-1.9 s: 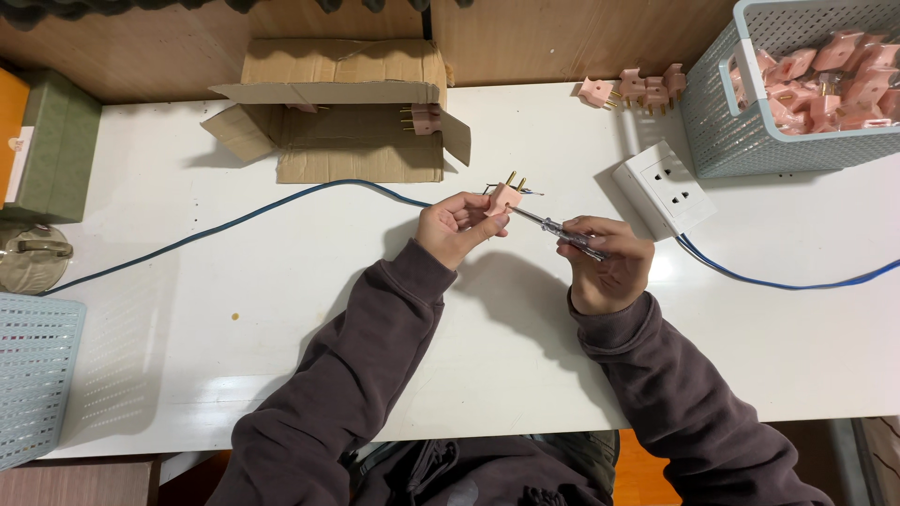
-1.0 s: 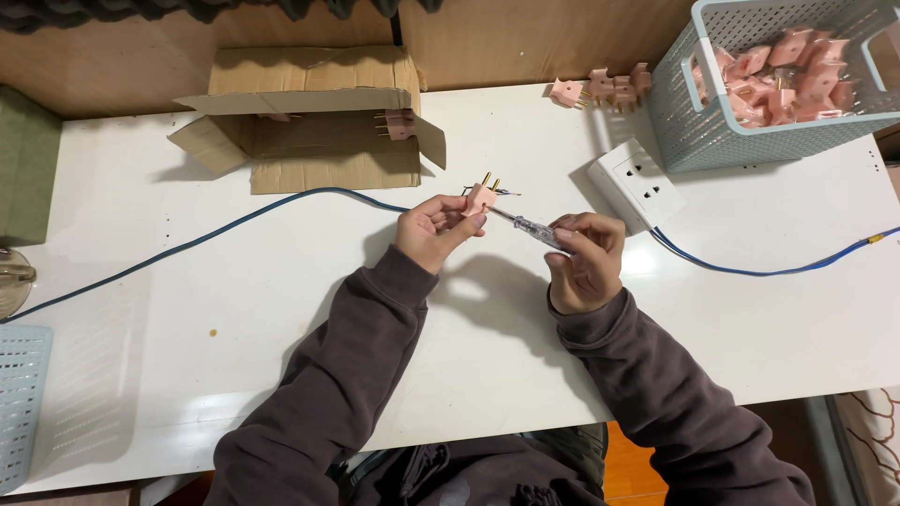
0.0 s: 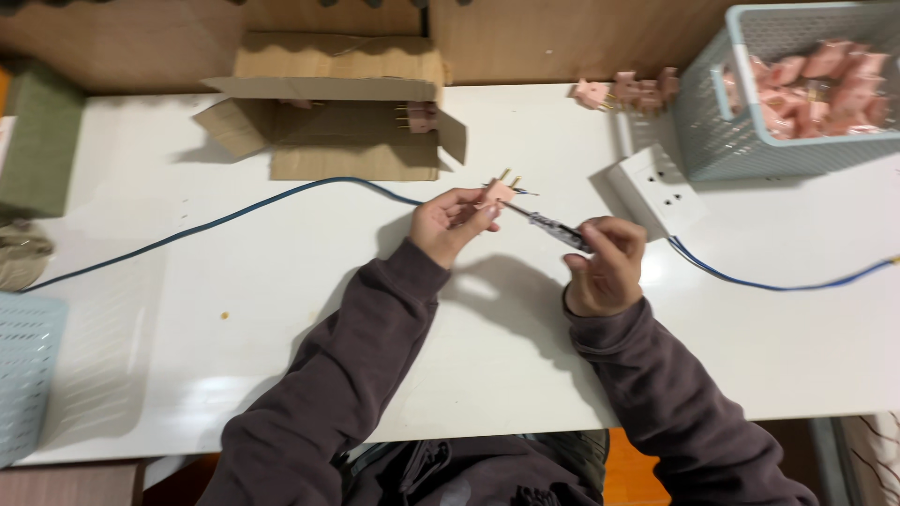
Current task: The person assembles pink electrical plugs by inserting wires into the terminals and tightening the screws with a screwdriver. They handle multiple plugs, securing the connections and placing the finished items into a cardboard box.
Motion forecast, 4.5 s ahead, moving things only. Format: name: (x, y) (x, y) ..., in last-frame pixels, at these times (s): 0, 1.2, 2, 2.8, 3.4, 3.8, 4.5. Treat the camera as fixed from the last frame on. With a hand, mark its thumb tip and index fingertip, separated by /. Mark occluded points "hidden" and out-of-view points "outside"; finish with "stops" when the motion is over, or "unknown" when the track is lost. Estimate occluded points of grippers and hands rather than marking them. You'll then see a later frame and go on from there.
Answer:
clear-handled screwdriver: (551, 228) (554, 217) (557, 210) (555, 213) (556, 218) (598, 152) (553, 169)
right hand: (569, 249)/(590, 224) (585, 232)/(596, 209) (587, 223)/(610, 201) (586, 230)/(610, 203) (574, 229)/(601, 207) (611, 180)/(623, 172) (576, 191)/(570, 178)

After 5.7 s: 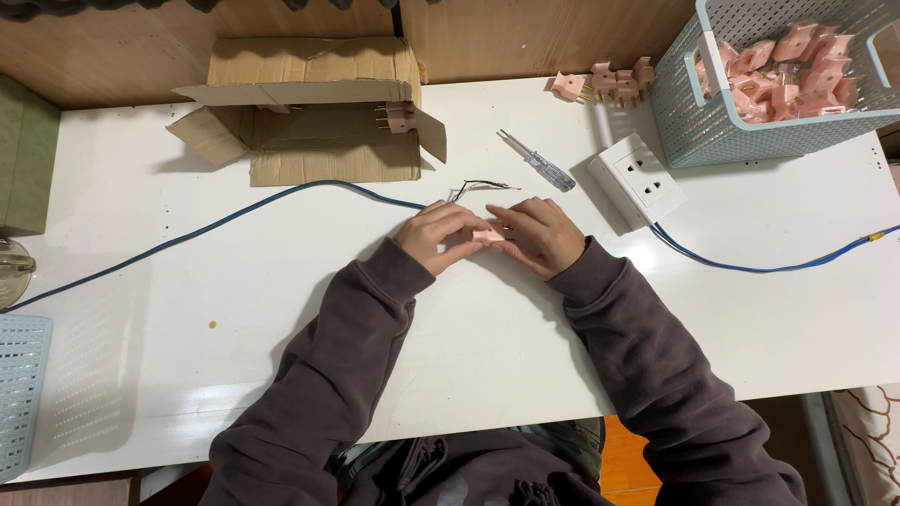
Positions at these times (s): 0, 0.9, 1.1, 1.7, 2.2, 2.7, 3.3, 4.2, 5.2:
clear-handled screwdriver: (539, 162) (539, 162) (539, 162) (539, 162) (539, 162) (539, 162) (539, 162) (560, 166) (523, 229)
pink plug body with brass pins: (488, 239) (487, 233) (488, 232) (487, 235) (488, 234) (484, 235) (479, 265) (477, 254) (475, 248)
pink plug cover: (488, 235) (487, 230) (488, 229) (487, 233) (489, 230) (515, 206) (500, 222) stops
left hand: (480, 245)/(488, 227) (487, 251)/(481, 222) (484, 246)/(482, 221) (486, 250)/(482, 226) (484, 250)/(478, 228) (483, 252)/(478, 229) (476, 275)/(469, 255) (481, 265)/(477, 243) (483, 262)/(475, 241)
right hand: (494, 247)/(491, 214) (493, 247)/(497, 218) (495, 246)/(499, 216) (495, 249)/(499, 222) (493, 251)/(495, 219) (528, 201)/(527, 216) (537, 192)/(549, 193) (571, 166)/(582, 161) (533, 231)/(531, 216)

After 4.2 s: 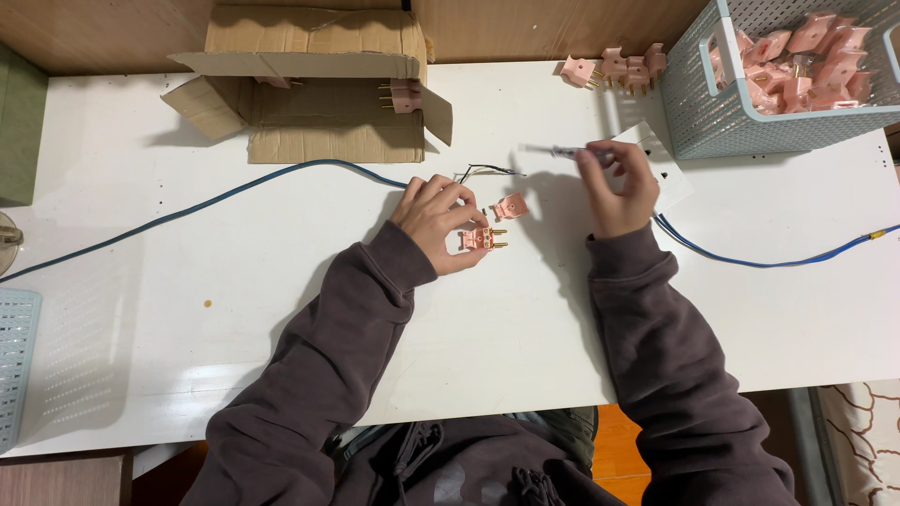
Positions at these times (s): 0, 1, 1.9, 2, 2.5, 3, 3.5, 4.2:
clear-handled screwdriver: (567, 152) (527, 214) (502, 222) (499, 223) (499, 222) (501, 226) stops
right hand: (578, 152)/(589, 148) (537, 217)/(536, 201) (508, 224)/(497, 203) (512, 223)/(491, 202) (516, 221)/(496, 198) (513, 227)/(500, 206) (519, 227)/(507, 198) (527, 218)/(520, 190)

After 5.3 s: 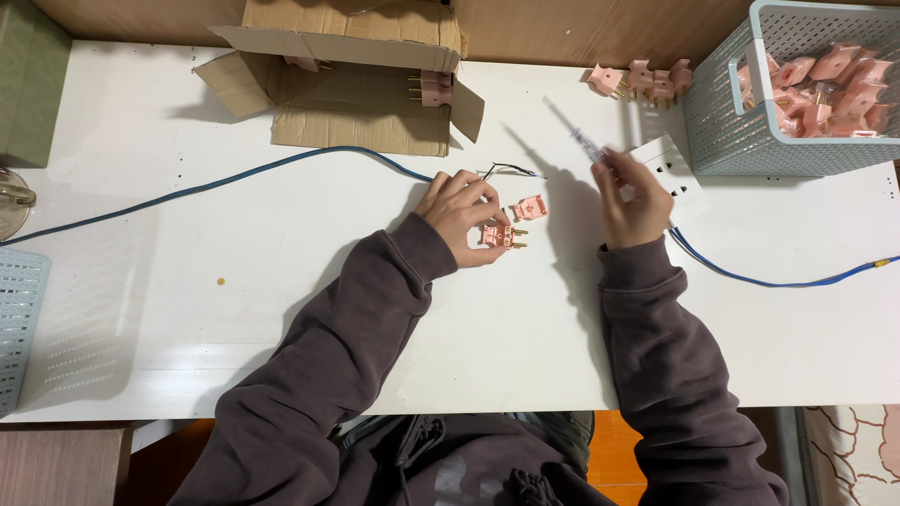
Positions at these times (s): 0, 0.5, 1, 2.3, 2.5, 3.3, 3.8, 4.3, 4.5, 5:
clear-handled screwdriver: (584, 141) (558, 162) stops
pink plug cover: (530, 208) (530, 208) (530, 208) (526, 210) (528, 207) (529, 207) (534, 197) (543, 192) stops
left hand: (502, 250)/(499, 229) (503, 248)/(499, 226) (483, 197)/(476, 175) (490, 241)/(482, 228) (495, 251)/(486, 238) (484, 223)/(480, 212) (506, 210)/(499, 207) (500, 204)/(491, 200) (476, 191)/(468, 179) (472, 192)/(460, 186)
right hand: (596, 164)/(615, 146) (577, 185)/(583, 170) (574, 175)/(584, 161) (522, 232)/(530, 207) (538, 224)/(547, 201) (547, 222)/(550, 201) (544, 206)/(548, 196) (548, 211)/(551, 197) (509, 264)/(516, 224) (513, 247)/(523, 220)

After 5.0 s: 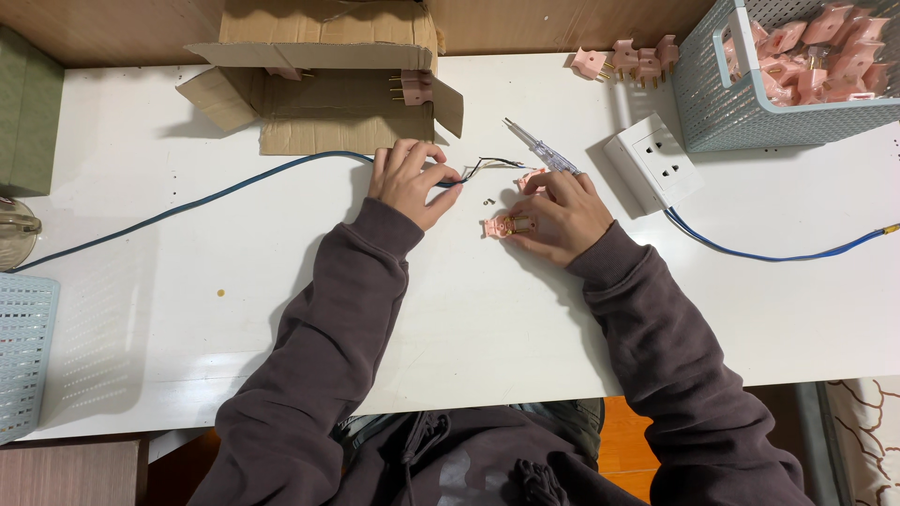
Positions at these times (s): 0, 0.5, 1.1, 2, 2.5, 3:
pink plug body with brass pins: (499, 226) (487, 211) (529, 214) (520, 217) (500, 221) (499, 221)
blue cable with stripped wire ends: (260, 176) (260, 176) (261, 178) (263, 205) stops
left hand: (461, 187)/(449, 183) (455, 176)/(445, 176) (454, 177)/(445, 179) (461, 259)/(449, 255) (502, 236)/(499, 198) (506, 234)/(499, 212)
right hand: (505, 240)/(513, 212) (494, 223)/(506, 197) (534, 229)/(549, 207) (526, 230)/(539, 205) (524, 216)/(527, 201) (521, 218)/(529, 209)

